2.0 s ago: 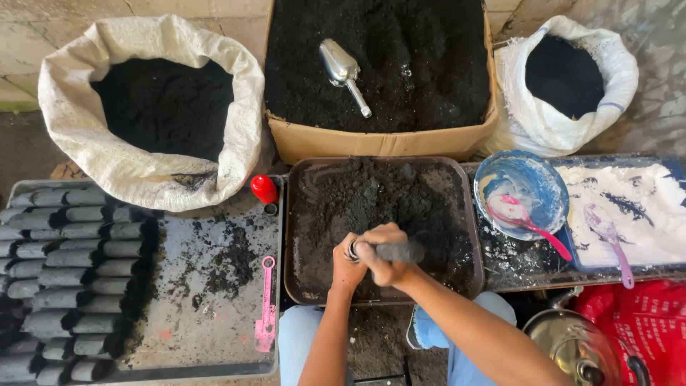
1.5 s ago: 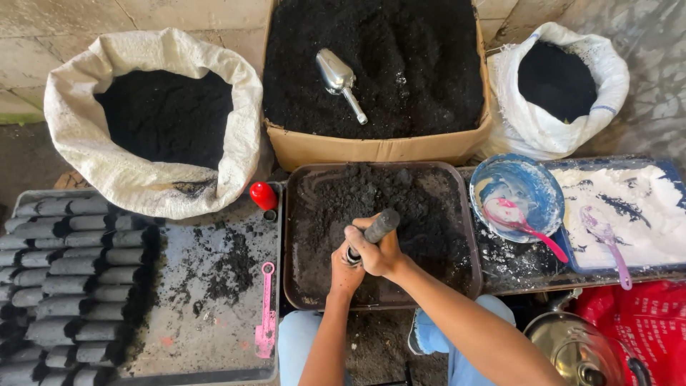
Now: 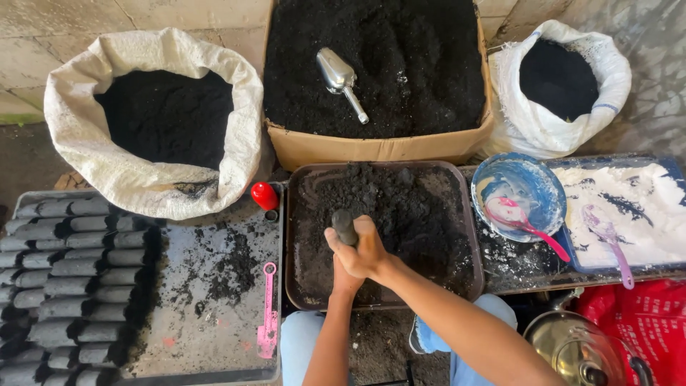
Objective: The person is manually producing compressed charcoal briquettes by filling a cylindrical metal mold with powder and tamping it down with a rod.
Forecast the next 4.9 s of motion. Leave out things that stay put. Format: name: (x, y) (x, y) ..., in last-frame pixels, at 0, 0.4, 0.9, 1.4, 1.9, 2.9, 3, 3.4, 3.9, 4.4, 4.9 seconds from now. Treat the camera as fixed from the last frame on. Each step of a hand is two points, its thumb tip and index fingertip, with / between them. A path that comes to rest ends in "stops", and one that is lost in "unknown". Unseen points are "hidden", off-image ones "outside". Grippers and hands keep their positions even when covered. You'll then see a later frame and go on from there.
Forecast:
dark tamping rod: (345, 232) (367, 243) (379, 238) (373, 231) (373, 238) (411, 270) (419, 289) (435, 304) (429, 278) (428, 288) (422, 287)
left hand: (358, 241)/(359, 242) (361, 246)/(363, 245) (362, 252)/(364, 251) (360, 249)/(359, 253) (344, 260)/(346, 267) (343, 261)/(375, 275) (343, 252)/(377, 266) (361, 246)/(371, 253) (367, 238)/(352, 253) (366, 247)/(362, 243) (366, 249)/(365, 242)
right hand: (327, 231)/(339, 247) (344, 232)/(364, 262) (355, 231)/(371, 254) (345, 228)/(361, 258) (341, 233)/(358, 262) (399, 277)/(388, 275) (411, 306)/(406, 307) (486, 317)/(445, 310) (454, 295)/(446, 276) (450, 303)/(447, 285) (445, 303)/(442, 288)

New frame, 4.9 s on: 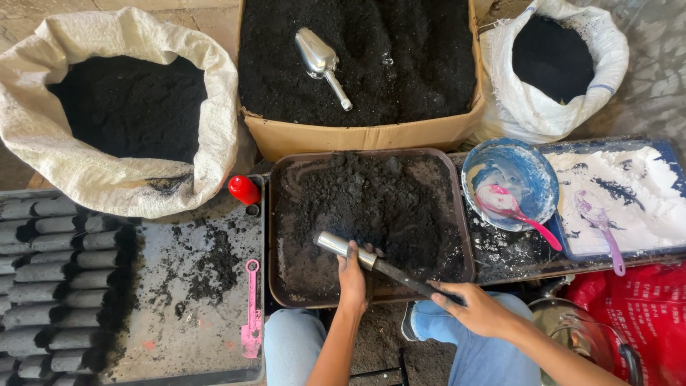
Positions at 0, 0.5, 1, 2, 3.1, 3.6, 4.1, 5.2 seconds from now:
dark tamping rod: (409, 282) (404, 279) (398, 277) (427, 212) (423, 210) stops
cylindrical metal mold: (347, 251) (350, 252) (364, 259) (293, 236) (284, 241) stops
left hand: (351, 245)/(351, 237) (354, 247)/(349, 243) (367, 252)/(356, 259) (307, 250)/(276, 235) (308, 230)/(325, 233) (301, 236)/(326, 228) (318, 236)/(304, 223) (320, 231)/(314, 230)
right hand: (433, 298)/(430, 282) (429, 295)/(427, 281) (421, 290)/(416, 278) (431, 244)/(437, 242) (426, 251)/(442, 235) (428, 249)/(439, 238) (428, 248)/(437, 245) (375, 230)/(377, 226)

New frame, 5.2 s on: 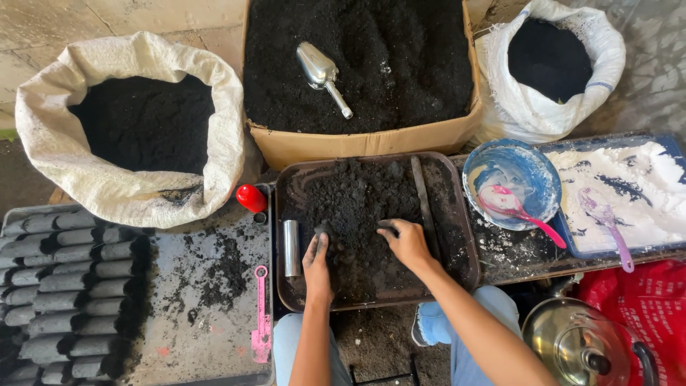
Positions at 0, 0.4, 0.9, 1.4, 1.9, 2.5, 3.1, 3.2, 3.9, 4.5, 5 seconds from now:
cylindrical metal mold: (292, 248) (292, 248) (292, 248) (292, 248) (292, 248) (292, 248) (292, 248) (292, 248) (292, 248) (292, 248) (292, 234)
short black charcoal briquette: (322, 233) (323, 234) (324, 233) (327, 235) (320, 235) (299, 231) (140, 289) (134, 297) outside outside hidden
left hand: (325, 236)/(320, 236) (331, 234)/(323, 232) (331, 235)/(323, 235) (340, 239)/(323, 227) (334, 238)/(317, 230) (312, 230)/(298, 226) (153, 279)/(148, 287) (148, 288)/(141, 296) (69, 378)/outside (71, 384)/outside (321, 257)/(303, 232)
right hand: (379, 234)/(381, 230) (389, 220)/(393, 216) (377, 234)/(376, 231) (391, 228)/(396, 220) (393, 234)/(396, 226) (396, 230)/(400, 229) (391, 229)/(400, 229) (392, 230)/(401, 230) (393, 233)/(399, 230) (406, 225)/(406, 224) (343, 243)/(357, 204)

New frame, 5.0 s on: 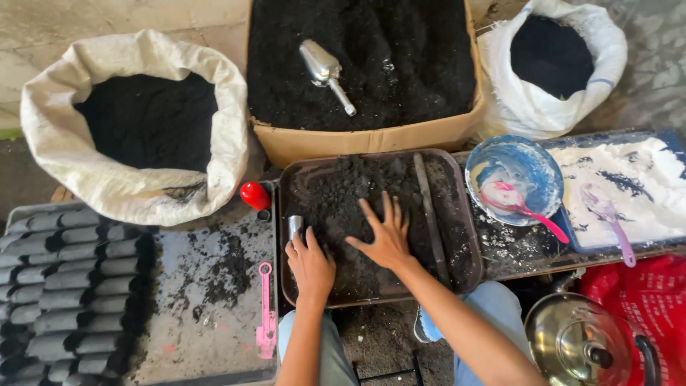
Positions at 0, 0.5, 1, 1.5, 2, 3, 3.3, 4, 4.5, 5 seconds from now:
cylindrical metal mold: (296, 231) (296, 242) (296, 242) (301, 235) (324, 226) (335, 235) stops
short black charcoal briquette: hidden hidden hidden hidden hidden outside outside outside (82, 385) (91, 365)
left hand: (325, 253)/(307, 229) (342, 245)/(342, 227) (364, 236)/(355, 212) (312, 241)/(297, 218) (334, 233)/(317, 212) (176, 297)/(158, 290) outside (97, 382)/outside (106, 376)/(67, 385) (159, 345)/(79, 358)
right hand: (347, 239)/(360, 200) (350, 207)/(353, 173) (367, 222)/(361, 216) (348, 211)/(367, 176) (367, 205)/(370, 195) (346, 225)/(346, 212) (343, 226)/(343, 212) (343, 225)/(342, 212) (344, 224)/(343, 212) (346, 231)/(346, 207)

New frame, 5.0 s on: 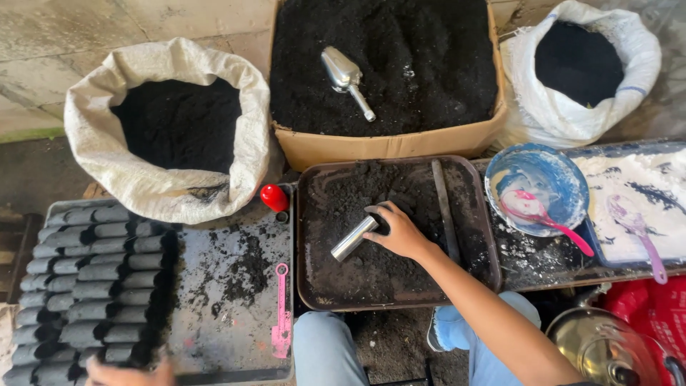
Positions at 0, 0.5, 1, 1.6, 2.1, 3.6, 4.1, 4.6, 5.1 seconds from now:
cylindrical metal mold: (355, 238) (362, 231) (344, 227) (339, 224) (331, 229) (315, 248) (326, 245) stops
left hand: (182, 338)/(111, 346) (363, 248)/(353, 228) (348, 238)/(334, 228) (348, 234)/(329, 223) (340, 238)/(322, 227) (330, 250)/(309, 237) (341, 248)/(324, 234) stops
right hand: (365, 236)/(365, 211) (378, 257)/(378, 230) (377, 220)/(386, 218) (376, 227)/(373, 206) (367, 209)/(374, 212) (346, 227)/(354, 221) (369, 249)/(367, 213) (373, 229)/(372, 216) (382, 244)/(375, 214)

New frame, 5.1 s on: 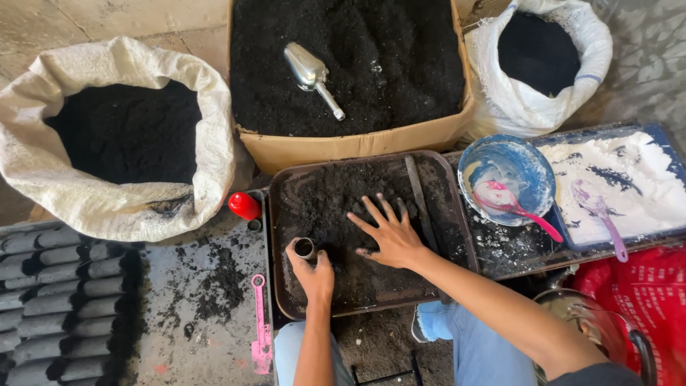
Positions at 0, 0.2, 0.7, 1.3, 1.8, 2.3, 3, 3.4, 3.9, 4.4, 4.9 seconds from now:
right hand: (359, 246)/(349, 215) (359, 225)/(349, 207) (395, 217)/(393, 210) (374, 235)/(362, 220) (359, 230)/(371, 194) (347, 229)/(350, 218) (359, 235)/(356, 220) (341, 235)/(341, 204) (347, 223)/(351, 215) (356, 221)/(353, 203) (355, 214)/(347, 207)

